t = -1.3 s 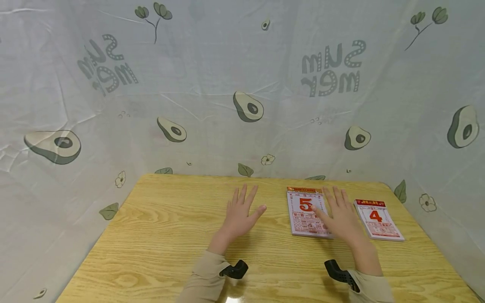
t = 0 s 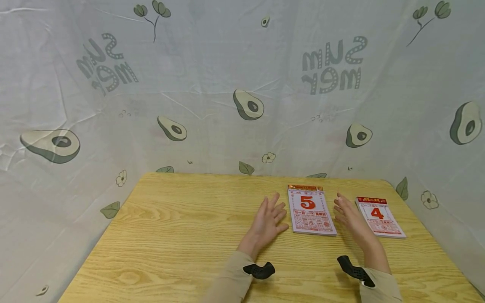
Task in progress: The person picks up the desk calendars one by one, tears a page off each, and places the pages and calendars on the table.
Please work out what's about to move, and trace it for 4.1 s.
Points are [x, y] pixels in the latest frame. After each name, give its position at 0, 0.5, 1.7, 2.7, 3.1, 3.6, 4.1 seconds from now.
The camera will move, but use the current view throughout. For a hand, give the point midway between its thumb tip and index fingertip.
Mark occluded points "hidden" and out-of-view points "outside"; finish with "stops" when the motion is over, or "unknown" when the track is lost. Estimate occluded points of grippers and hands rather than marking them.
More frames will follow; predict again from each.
left hand: [277, 195] [280, 196] [284, 197] [297, 205] [298, 209] [296, 209] [290, 205]

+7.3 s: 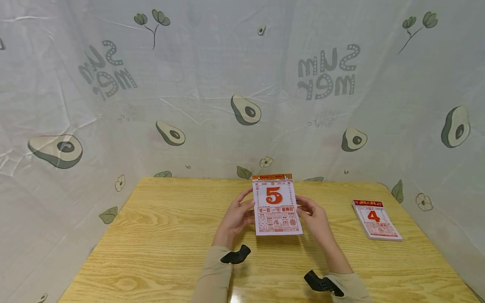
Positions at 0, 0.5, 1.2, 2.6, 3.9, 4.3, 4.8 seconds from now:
right hand: [301, 201] [296, 200] [269, 224] [274, 222] [283, 213] [287, 209] [289, 207]

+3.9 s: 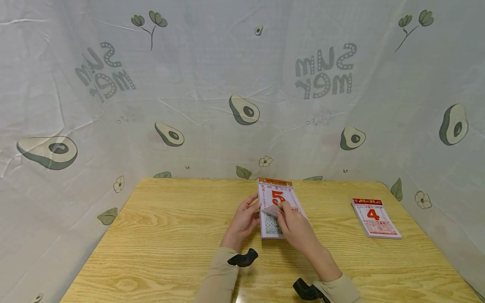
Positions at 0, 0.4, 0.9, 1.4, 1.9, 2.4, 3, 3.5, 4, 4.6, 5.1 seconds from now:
calendar page with red number 5: [278, 204] [279, 202] [279, 200] [280, 199] [286, 197] [290, 198] [293, 199] [296, 194] [298, 195] [299, 195] [307, 187]
right hand: [282, 212] [286, 208] [288, 207] [293, 203] [305, 198] [309, 196] [313, 194] [321, 193] [322, 193] [324, 192] [335, 189]

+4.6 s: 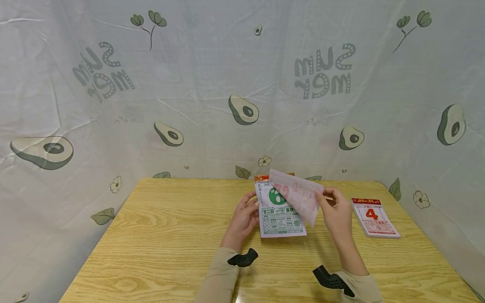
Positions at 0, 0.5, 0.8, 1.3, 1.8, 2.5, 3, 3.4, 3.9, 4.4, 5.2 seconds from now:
tear-off calendar with gold and red header: [280, 206] [273, 203] [273, 203] [273, 203] [271, 203] [271, 203] [269, 203] [267, 203] [266, 203] [255, 203] [234, 206]
calendar page with red number 5: [299, 194] [306, 186] [307, 186] [310, 186] [313, 183] [316, 186] [319, 181] [319, 183] [321, 183] [332, 176] [327, 198]
left hand: [263, 196] [257, 195] [257, 195] [257, 195] [256, 195] [256, 196] [254, 194] [252, 195] [251, 194] [239, 195] [219, 197]
right hand: [323, 192] [335, 189] [334, 188] [338, 188] [344, 187] [348, 187] [350, 186] [351, 186] [354, 186] [358, 185] [344, 188]

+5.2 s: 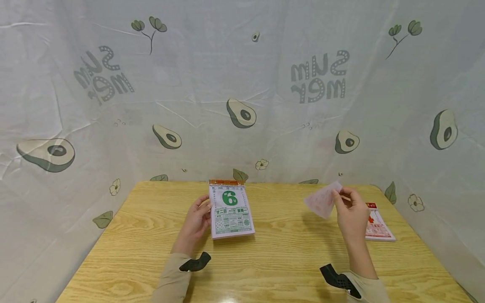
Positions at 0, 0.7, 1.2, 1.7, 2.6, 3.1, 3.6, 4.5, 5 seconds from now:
tear-off calendar with gold and red header: [231, 209] [210, 211] [197, 213] [185, 217] [171, 221] [166, 221] [160, 220] [152, 218] [149, 218]
calendar page with red number 5: [323, 200] [310, 200] [292, 200] [270, 203] [241, 216] [227, 218] [219, 219] [214, 225] [208, 226]
left hand: [216, 199] [196, 202] [182, 203] [170, 205] [158, 209] [153, 210] [145, 212] [131, 210] [127, 210]
right hand: [340, 190] [322, 194] [305, 199] [285, 206] [251, 222] [236, 225] [221, 228] [202, 238] [192, 247]

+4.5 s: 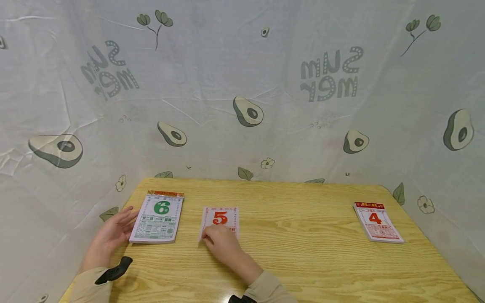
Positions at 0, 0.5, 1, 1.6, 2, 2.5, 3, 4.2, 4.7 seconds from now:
calendar page with red number 5: [220, 225] [214, 225] [205, 223] [198, 222] stops
left hand: [136, 208] [132, 208] [128, 206] [119, 205] [116, 205] [120, 204] [126, 200] [166, 194] [195, 203]
right hand: [208, 238] [198, 246] [189, 246] [183, 247] [182, 247] [182, 246] [190, 240] [240, 224] [269, 219]

